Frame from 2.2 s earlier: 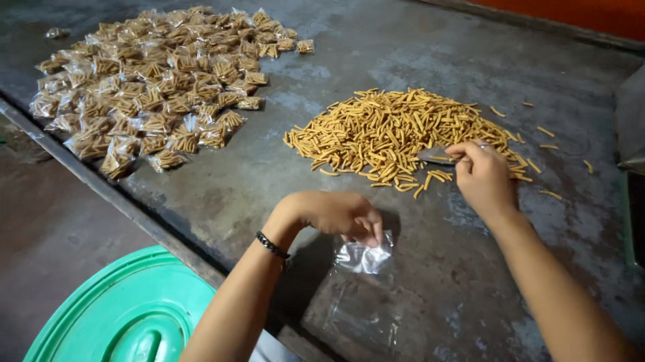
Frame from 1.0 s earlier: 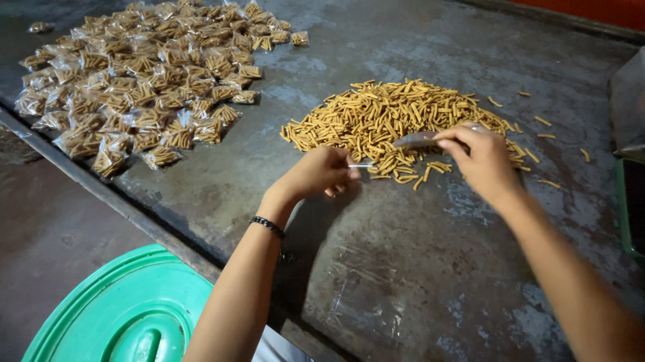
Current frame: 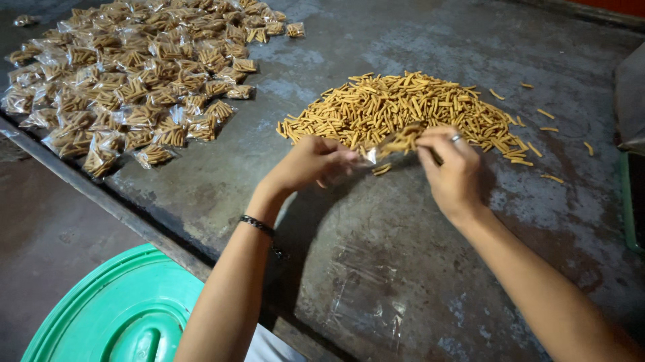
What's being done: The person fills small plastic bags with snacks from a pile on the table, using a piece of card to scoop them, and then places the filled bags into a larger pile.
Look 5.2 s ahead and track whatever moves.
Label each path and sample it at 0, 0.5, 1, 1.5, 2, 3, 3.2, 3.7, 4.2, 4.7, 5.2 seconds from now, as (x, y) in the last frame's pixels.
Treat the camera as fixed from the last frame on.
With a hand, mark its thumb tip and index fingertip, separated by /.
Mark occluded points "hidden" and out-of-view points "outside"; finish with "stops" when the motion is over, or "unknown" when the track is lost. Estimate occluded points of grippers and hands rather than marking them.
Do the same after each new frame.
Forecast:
folded card scoop: (399, 142) (395, 153) (413, 143) (397, 160) (406, 237) (393, 151) stops
small clear plastic bag: (361, 164) (367, 186) (367, 154) (349, 147) (326, 130) (356, 153) stops
left hand: (356, 154)/(354, 162) (377, 193)/(377, 182) (379, 165)/(380, 157) (361, 144)/(365, 135) (337, 127)/(339, 127) (358, 163)/(357, 156) stops
right hand: (417, 146)/(417, 146) (419, 151)/(409, 152) (435, 139)/(433, 133) (415, 156)/(413, 151) (418, 219)/(417, 220) (408, 165)/(404, 156) stops

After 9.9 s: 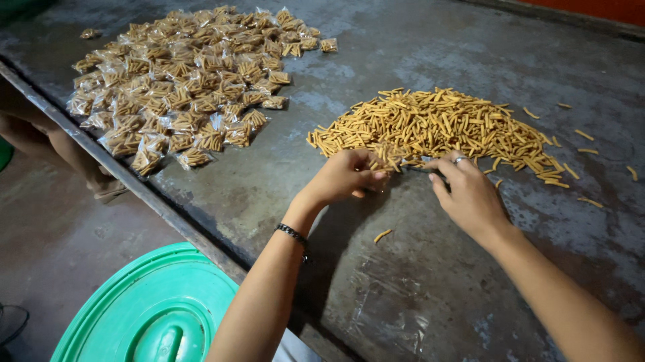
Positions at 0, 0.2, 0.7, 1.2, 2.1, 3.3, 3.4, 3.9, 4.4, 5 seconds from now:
folded card scoop: (417, 163) (419, 164) (435, 147) (460, 136) (447, 144) (454, 152) stops
small clear plastic bag: (384, 165) (388, 173) (390, 173) (398, 180) (400, 179) (418, 167) (418, 154) (420, 168) (421, 176) (407, 156)
left hand: (384, 176)/(384, 172) (392, 178)/(391, 167) (397, 178)/(400, 168) (401, 188)/(406, 175) (408, 192)/(415, 177) (417, 171)/(412, 167) (410, 167)/(406, 160) (412, 165)/(404, 151) (410, 167)/(415, 159) (393, 148)/(395, 141)
right hand: (434, 177)/(428, 166) (437, 170)/(432, 165) (454, 159)/(454, 154) (473, 148)/(471, 144) (466, 151)/(464, 147) (424, 166)/(427, 168) (424, 166)/(434, 170) (431, 165)/(438, 180) (416, 173)/(421, 158) (432, 164)/(413, 168)

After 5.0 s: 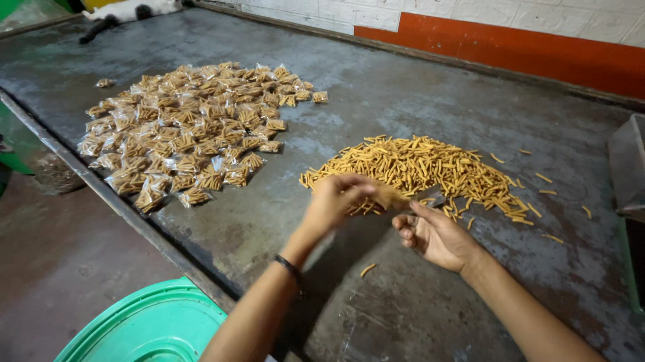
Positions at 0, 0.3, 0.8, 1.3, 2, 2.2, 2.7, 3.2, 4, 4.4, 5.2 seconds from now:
folded card scoop: (428, 197) (428, 197) (428, 197) (416, 202) (449, 236) (434, 193) (411, 190) (415, 188) (416, 195) (422, 193) (422, 193)
small clear plastic bag: (388, 196) (250, 135) hidden hidden hidden hidden hidden hidden hidden hidden hidden
small clear plastic bag: hidden hidden hidden (365, 284) (390, 250) (393, 235) (374, 216) (380, 210) (391, 235) (387, 228) (390, 213)
left hand: (375, 189)/(377, 183) (246, 135)/(245, 136) (233, 147)/(236, 134) (375, 322)/(372, 272) (375, 257)/(390, 256) (394, 247)/(391, 243) (376, 207)/(376, 222) (376, 205)/(376, 212) (399, 239)/(399, 230) (395, 234)/(398, 219) (387, 206)/(384, 202)
right hand: (411, 203)/(395, 206) (401, 211)/(386, 209) (400, 206)/(387, 205) (432, 205)/(428, 191) (460, 230)/(447, 229) (431, 198)/(432, 195) (424, 194)/(421, 191) (432, 191)/(429, 187) (429, 199)/(422, 199) (405, 207)/(403, 198) (397, 203)/(398, 204)

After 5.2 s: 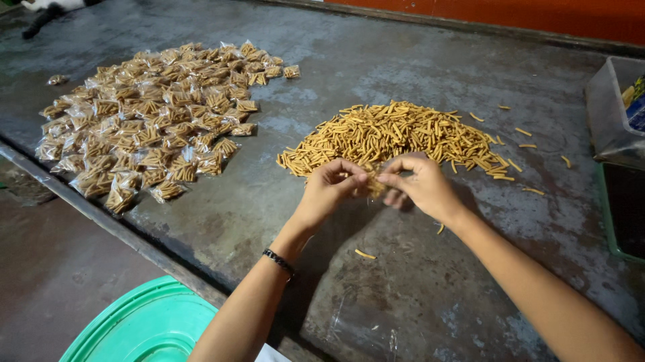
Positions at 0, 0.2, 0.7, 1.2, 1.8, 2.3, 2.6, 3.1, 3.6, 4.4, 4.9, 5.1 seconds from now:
folded card scoop: (408, 159) (408, 159) (408, 159) (408, 159) (408, 159) (401, 162) (478, 168) (439, 154) (425, 176) (399, 159) (384, 170) (392, 164)
small clear plastic bag: (374, 185) (370, 167) (370, 179) (206, 134) hidden hidden hidden hidden hidden hidden hidden hidden
small clear plastic bag: hidden hidden hidden hidden (403, 218) (359, 172) (356, 172) (350, 177) (349, 177) (365, 182) (362, 199) (366, 202)
left hand: (370, 178)/(367, 175) (361, 172)/(363, 170) (372, 190)/(377, 176) (217, 129)/(207, 131) (409, 236)/(391, 203) (352, 180)/(349, 179) (345, 175)/(346, 175) (347, 176)/(347, 177) (340, 165)/(339, 173) (354, 177)/(354, 172) (367, 181)/(370, 181) (368, 182)/(370, 178)
right hand: (379, 175)/(381, 175) (377, 175)/(385, 174) (388, 171)/(398, 182) (377, 178)/(380, 188) (439, 146)/(425, 157) (416, 167)/(414, 163) (497, 163)/(491, 163) (462, 158)/(455, 157) (443, 175)/(437, 173) (415, 159)/(412, 156) (394, 172)/(387, 172) (406, 163)/(401, 161)

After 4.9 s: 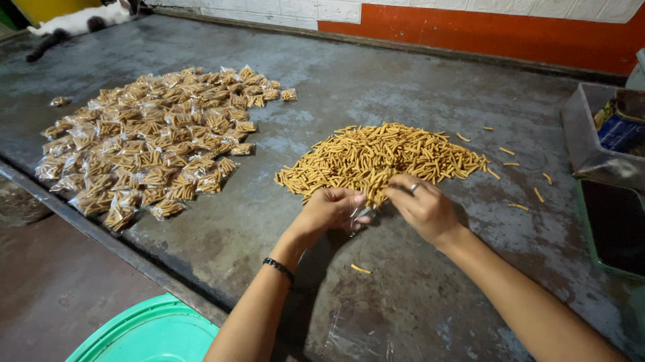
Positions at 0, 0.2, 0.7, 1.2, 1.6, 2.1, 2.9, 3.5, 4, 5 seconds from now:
small clear plastic bag: (360, 216) (363, 219) (368, 224) (368, 215) stops
left hand: (364, 199)/(367, 199) (365, 200)/(367, 196) (372, 209)/(373, 204) (368, 202)/(369, 195) (373, 200)/(373, 195) (378, 219)/(375, 203) (374, 207)/(372, 215) (372, 203)/(372, 208) (373, 208)/(373, 210) (371, 218)/(372, 205)
right hand: (390, 191)/(383, 191) (400, 182)/(396, 180) (395, 190)/(386, 189) (388, 194)/(382, 190) (388, 194)/(377, 190) (397, 186)/(390, 186) (386, 196)/(373, 193) (385, 195)/(376, 186) (387, 194)/(378, 185) (380, 202)/(373, 197)

